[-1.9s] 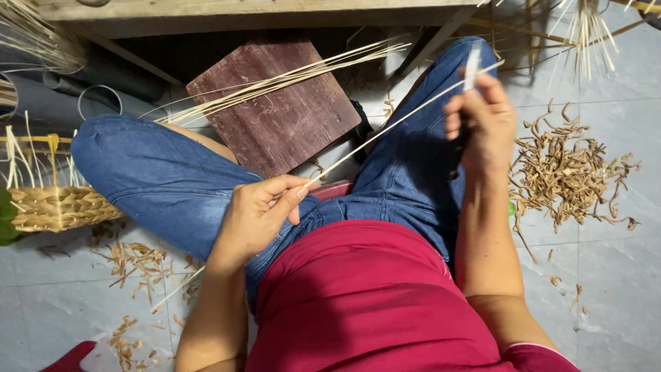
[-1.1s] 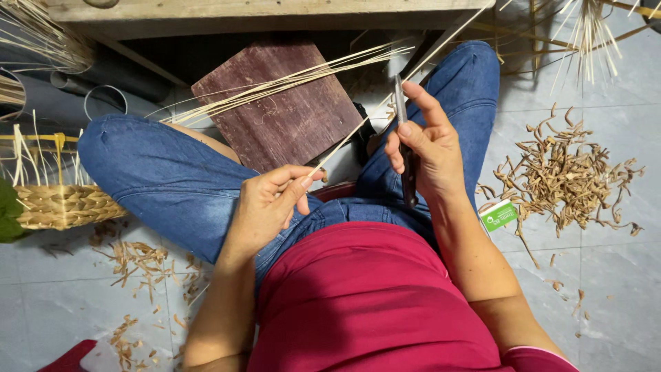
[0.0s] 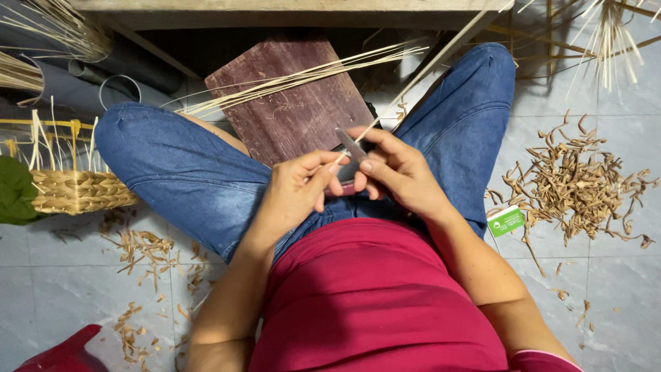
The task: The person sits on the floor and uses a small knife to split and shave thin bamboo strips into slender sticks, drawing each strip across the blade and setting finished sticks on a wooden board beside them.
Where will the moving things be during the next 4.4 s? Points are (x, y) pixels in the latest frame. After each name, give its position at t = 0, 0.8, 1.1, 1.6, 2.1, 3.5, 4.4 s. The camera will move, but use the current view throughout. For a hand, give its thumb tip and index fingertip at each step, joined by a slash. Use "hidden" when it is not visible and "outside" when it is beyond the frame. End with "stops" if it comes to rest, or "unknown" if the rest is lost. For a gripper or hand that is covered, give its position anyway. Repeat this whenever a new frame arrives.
small knife with dark handle: (367, 165) (380, 155) (386, 151) (456, 113) (406, 143) (409, 146) (453, 124)
thin bamboo strip: (380, 118) (385, 113) (389, 114) (401, 115) (383, 111) (405, 97) (417, 93)
left hand: (336, 165)/(347, 158) (337, 168)/(352, 159) (328, 179)/(340, 173) (321, 183)/(334, 181) (323, 177)/(334, 170) (344, 125)/(345, 129) (350, 141)/(349, 128)
right hand: (369, 162)/(359, 133) (376, 150)/(363, 129) (381, 146)/(370, 126) (454, 95)/(446, 71) (400, 130)/(397, 88) (407, 136)/(399, 96) (458, 108)/(465, 64)

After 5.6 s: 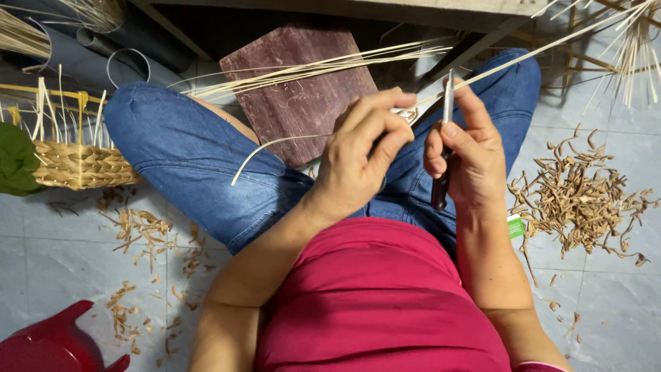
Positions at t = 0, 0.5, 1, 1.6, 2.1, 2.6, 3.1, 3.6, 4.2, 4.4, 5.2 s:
small knife with dark handle: (444, 139) (438, 140) (417, 153) (399, 162) (400, 147) (404, 144) (415, 132) (597, 158) (460, 151) (461, 131) (581, 66)
thin bamboo strip: (434, 98) (430, 93) (409, 94) (422, 96) (412, 96) (416, 94) (392, 112) (345, 118) (413, 113) (430, 133) (506, 101)
left hand: (403, 131)/(398, 129) (349, 87)/(363, 95) (339, 68)/(355, 80) (345, 76)/(361, 85) (344, 85)/(360, 92) (371, 119)/(372, 100) (366, 133)/(372, 125) (306, 145)/(315, 141) (380, 147)/(379, 147) (403, 158)/(396, 157) (229, 108)/(228, 90)
right hand: (447, 126)/(452, 82) (443, 123)/(447, 81) (416, 140)/(415, 93) (392, 149)/(386, 103) (393, 136)/(396, 86) (400, 129)/(394, 90) (409, 127)/(423, 86) (658, 116)/outside (458, 142)/(455, 101) (459, 113)/(453, 108) outside/(612, 18)

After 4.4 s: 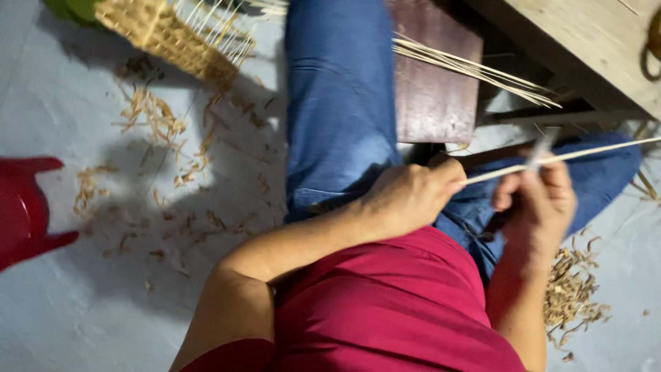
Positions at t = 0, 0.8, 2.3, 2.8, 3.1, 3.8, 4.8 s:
small knife with dark handle: (522, 186) (636, 182) (517, 163) (520, 201) (486, 178) (573, 199) (486, 190)
thin bamboo strip: (496, 174) (545, 175) (443, 140) (367, 145) (421, 156) (451, 153) (472, 154)
left hand: (460, 183)/(453, 179) (309, 42)/(317, 23) (358, 151)/(365, 156) (374, 147)/(384, 152) (396, 160)/(405, 165) (369, 143)/(372, 147) (400, 151)/(400, 155)
right hand: (531, 169)/(527, 162) outside (532, 151)/(533, 131) (536, 186)/(557, 153) (490, 161)/(485, 138) (598, 185)/(598, 171) (495, 176)/(502, 142)

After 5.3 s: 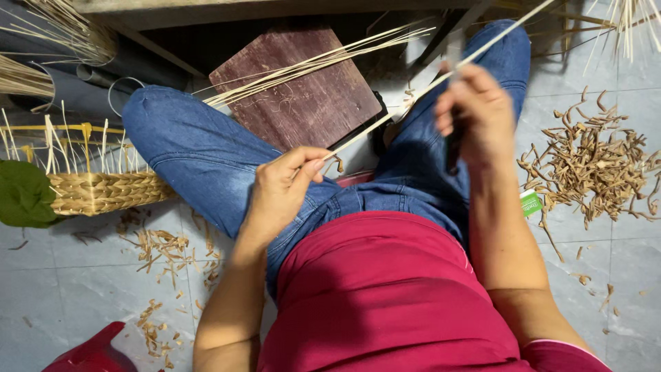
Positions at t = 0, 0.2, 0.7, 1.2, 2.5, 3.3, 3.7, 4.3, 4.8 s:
small knife with dark handle: (453, 109) (478, 112) (399, 139) (438, 115) (409, 84) (378, 87) (373, 93) (366, 106) (375, 72)
thin bamboo strip: (393, 114) (378, 112) (373, 120) (382, 121) (339, 57) (295, 50) stops
left hand: (319, 160)/(326, 152) (313, 163)/(321, 156) (334, 154)/(340, 140) (323, 173)/(338, 170) (251, 59)/(238, 32) (307, 104)/(301, 104) (368, 193)/(371, 179) (89, 167)/(90, 165) (224, 153)/(219, 160)
right hand: (457, 81)/(447, 67) (480, 85)/(472, 56) (392, 124)/(382, 112) (438, 95)/(428, 83) (404, 57)/(399, 47) (366, 61)/(359, 56) (361, 71)/(353, 65) (354, 89)/(348, 95) (366, 58)/(362, 64)

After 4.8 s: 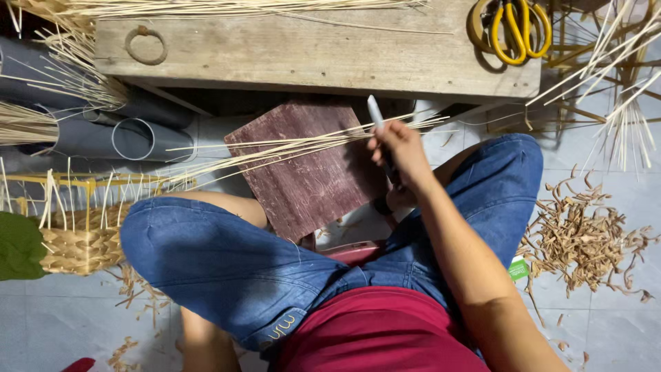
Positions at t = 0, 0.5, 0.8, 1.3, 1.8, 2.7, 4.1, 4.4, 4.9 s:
small knife with dark handle: (384, 141) (395, 34) (390, 33) (384, 34) (393, 141) (385, 175) (410, 165) (477, 152) (374, 182)
thin bamboo strip: (346, 24) (346, 24) (346, 24) (320, 31) (298, 78) (413, 128) (376, 140) (375, 143) (373, 147)
left hand: (229, 216)/(222, 223) (168, 151)/(125, 122) (272, 111)/(271, 82) (250, 98)/(281, 99) (321, 122)/(332, 101) (331, 155)/(338, 148) (320, 162)/(327, 161) (310, 160)/(318, 160) (338, 158)/(343, 156)
right hand: (377, 127)/(372, 131) (383, 36)/(389, 10) (380, 32)/(390, 24) (376, 43)/(384, 37) (376, 147)/(378, 147) (375, 161)/(370, 124) (405, 146)/(396, 120) (489, 123)/(489, 97) (366, 169)/(358, 136)

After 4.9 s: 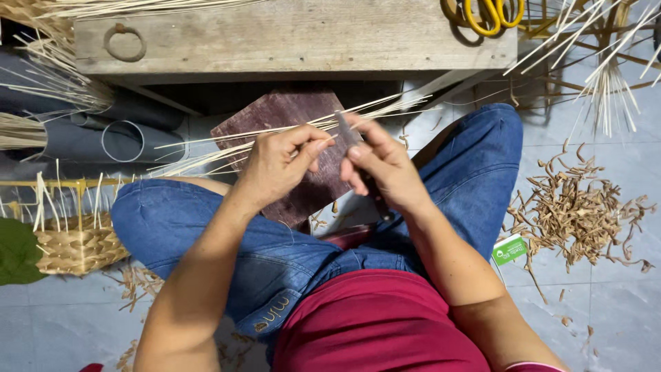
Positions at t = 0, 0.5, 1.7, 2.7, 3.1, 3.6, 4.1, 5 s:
small knife with dark handle: (362, 163) (433, 135) (457, 130) (477, 131) (361, 156) (361, 154) (370, 166) (459, 135)
thin bamboo strip: (356, 126) (366, 123) (359, 121) (352, 120) (230, 112) (325, 91) (357, 113) (390, 115)
left hand: (324, 141)/(329, 140) (315, 146)/(321, 144) (310, 140)/(316, 139) (286, 129)/(285, 127) (322, 144)/(321, 140) (337, 122)/(342, 117) (336, 144)/(346, 136) (262, 172)/(277, 177)
right hand: (353, 151)/(343, 119) (435, 109)/(428, 86) (462, 100)/(459, 77) (489, 97)/(493, 74) (346, 158)/(352, 149) (337, 144)/(335, 145) (361, 147)/(347, 114) (461, 110)/(459, 80)

